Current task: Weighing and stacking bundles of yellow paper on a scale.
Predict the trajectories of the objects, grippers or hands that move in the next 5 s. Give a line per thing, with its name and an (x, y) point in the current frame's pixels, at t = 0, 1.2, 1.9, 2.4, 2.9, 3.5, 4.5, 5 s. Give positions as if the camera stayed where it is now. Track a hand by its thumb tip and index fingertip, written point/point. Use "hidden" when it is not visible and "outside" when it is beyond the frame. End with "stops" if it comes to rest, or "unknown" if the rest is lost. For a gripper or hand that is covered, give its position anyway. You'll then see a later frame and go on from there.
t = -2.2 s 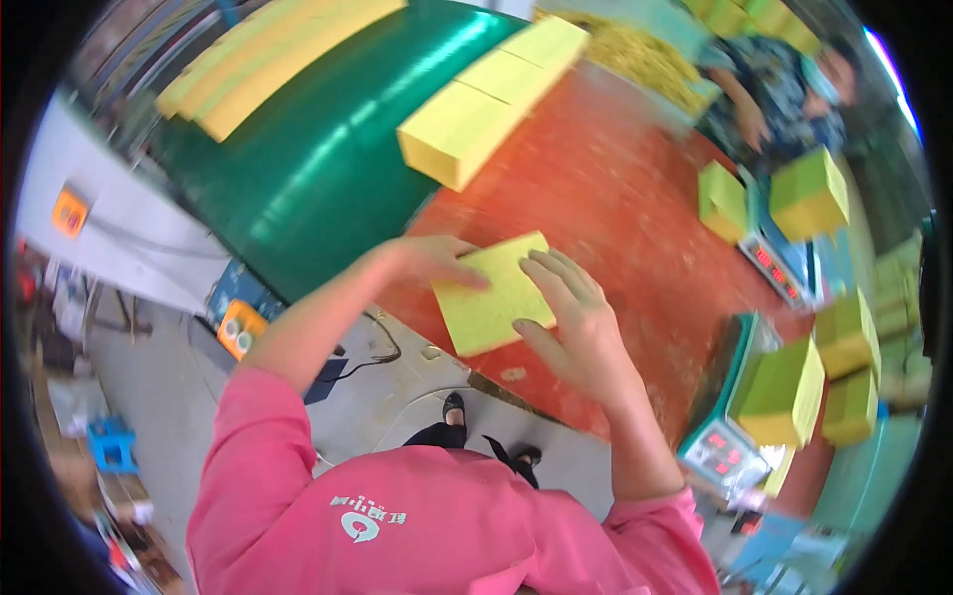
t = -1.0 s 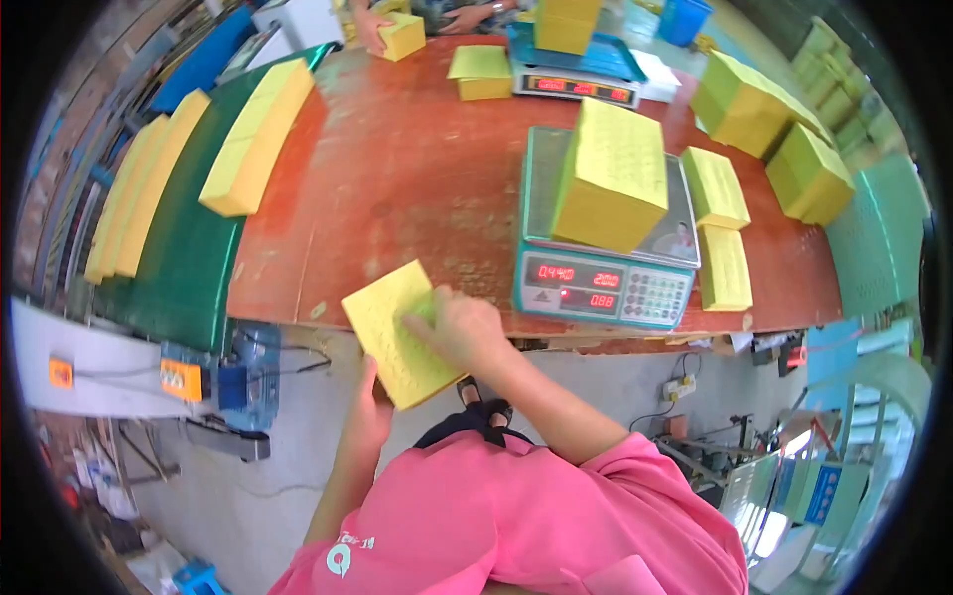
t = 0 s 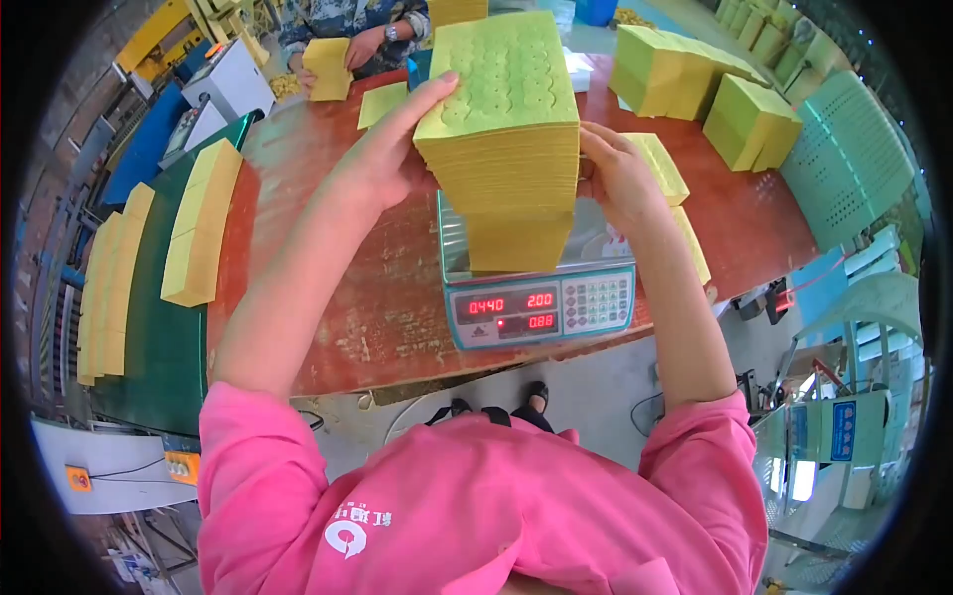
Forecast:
thick yellow paper bundle: (499, 119) (530, 127) stops
thin bunch of yellow paper sheets: (692, 245) (692, 245) (692, 245) (692, 245) (692, 245) (692, 245) (696, 286) (661, 182)
left hand: (446, 79)/(465, 90) (462, 149)/(482, 149) (431, 209)/(446, 194) (394, 379)/(424, 368) (416, 380)/(446, 372) (678, 299)/(677, 288) (695, 329)/(691, 304) (630, 208)/(630, 221)
right hand: (571, 131)/(551, 128) (574, 148)/(547, 143) (615, 194)/(591, 178) (654, 342)/(629, 325) (650, 363)/(629, 346) (707, 327)/(692, 320) (704, 309)/(694, 303) (703, 208)/(694, 183)

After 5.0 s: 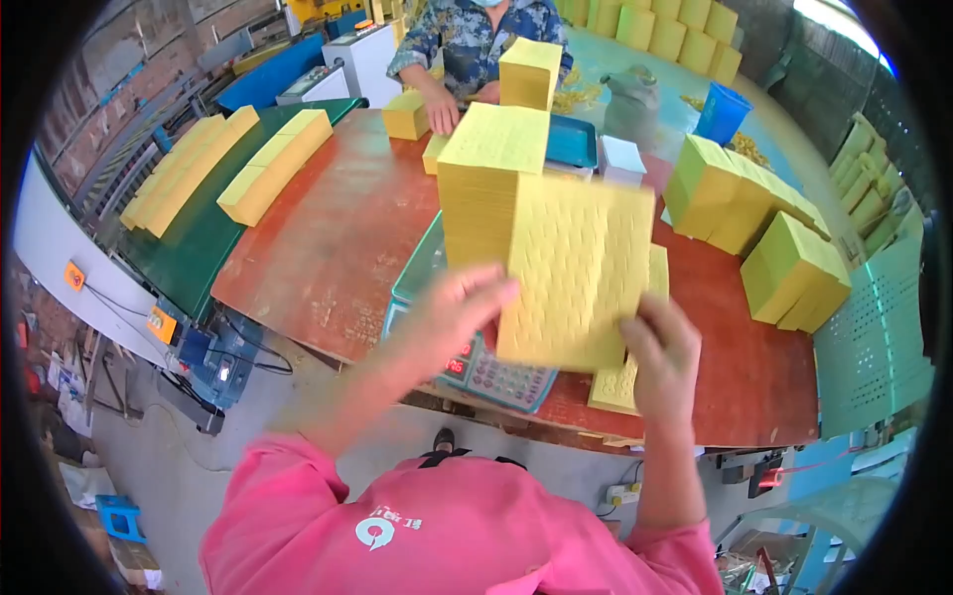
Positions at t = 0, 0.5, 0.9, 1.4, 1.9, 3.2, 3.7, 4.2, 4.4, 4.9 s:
thick yellow paper bundle: (485, 176) (485, 176) (485, 176) (485, 176) (485, 176) (485, 176) (475, 243) (557, 279) (608, 287) (741, 277)
thick yellow paper bundle: (476, 242) (476, 242) (476, 242) (476, 242) (476, 242) (476, 242) (471, 303) (553, 338) (611, 355) (719, 327)
thin bunch of yellow paper sheets: (576, 274) (522, 126) (518, 139) (507, 138) (504, 136) (504, 136) (496, 184) (543, 234) (605, 243) (761, 248)
left hand: (518, 282)/(527, 298) (485, 118)/(467, 133) (483, 130)/(468, 147) (472, 134)/(459, 151) (377, 236)/(383, 256) (451, 117)/(464, 141) (492, 164)/(504, 191) (526, 208)/(528, 230) (575, 216)/(573, 239) (735, 258)/(725, 270)
right hand: (627, 321)/(630, 293) (554, 133)/(563, 122) (553, 153)/(568, 137) (544, 151)/(554, 137) (593, 266)/(583, 253) (573, 219)/(567, 209) (560, 249)/(560, 240) (548, 367)/(525, 353) (615, 380)/(589, 374) (740, 322)/(720, 319)

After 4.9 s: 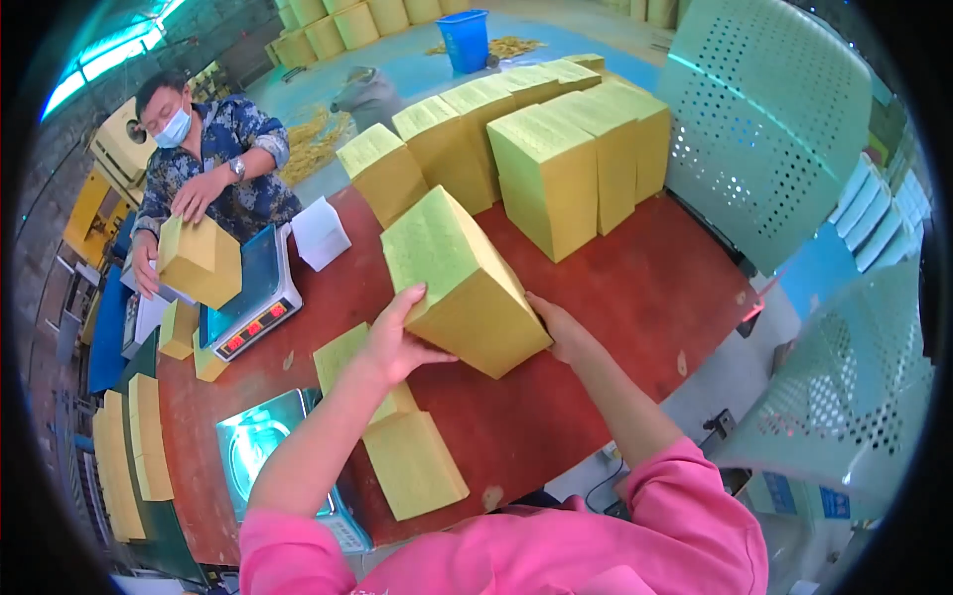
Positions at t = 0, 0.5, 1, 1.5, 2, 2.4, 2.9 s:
thick yellow paper bundle: (454, 283) (494, 209) (515, 209) (515, 209) (515, 209) (515, 209) hidden
thick yellow paper bundle: (499, 330) (518, 265) (549, 237) (549, 237) (549, 237) (549, 237) hidden
thin bunch of yellow paper sheets: (427, 250) (477, 161) (474, 178) (474, 178) (474, 178) hidden hidden
left hand: (416, 284)/(440, 284) (474, 192)/(471, 207) (506, 232)/(490, 225) (314, 506)/(328, 480) (205, 563)/(214, 551) (170, 540)/(172, 532) (148, 476)/(147, 470)
right hand: (528, 293)/(508, 303) (547, 288)/(552, 271) (536, 292)/(533, 273) (502, 308)/(494, 287) (246, 531)/(233, 521) (177, 533)/(174, 531) (140, 443)/(134, 436)

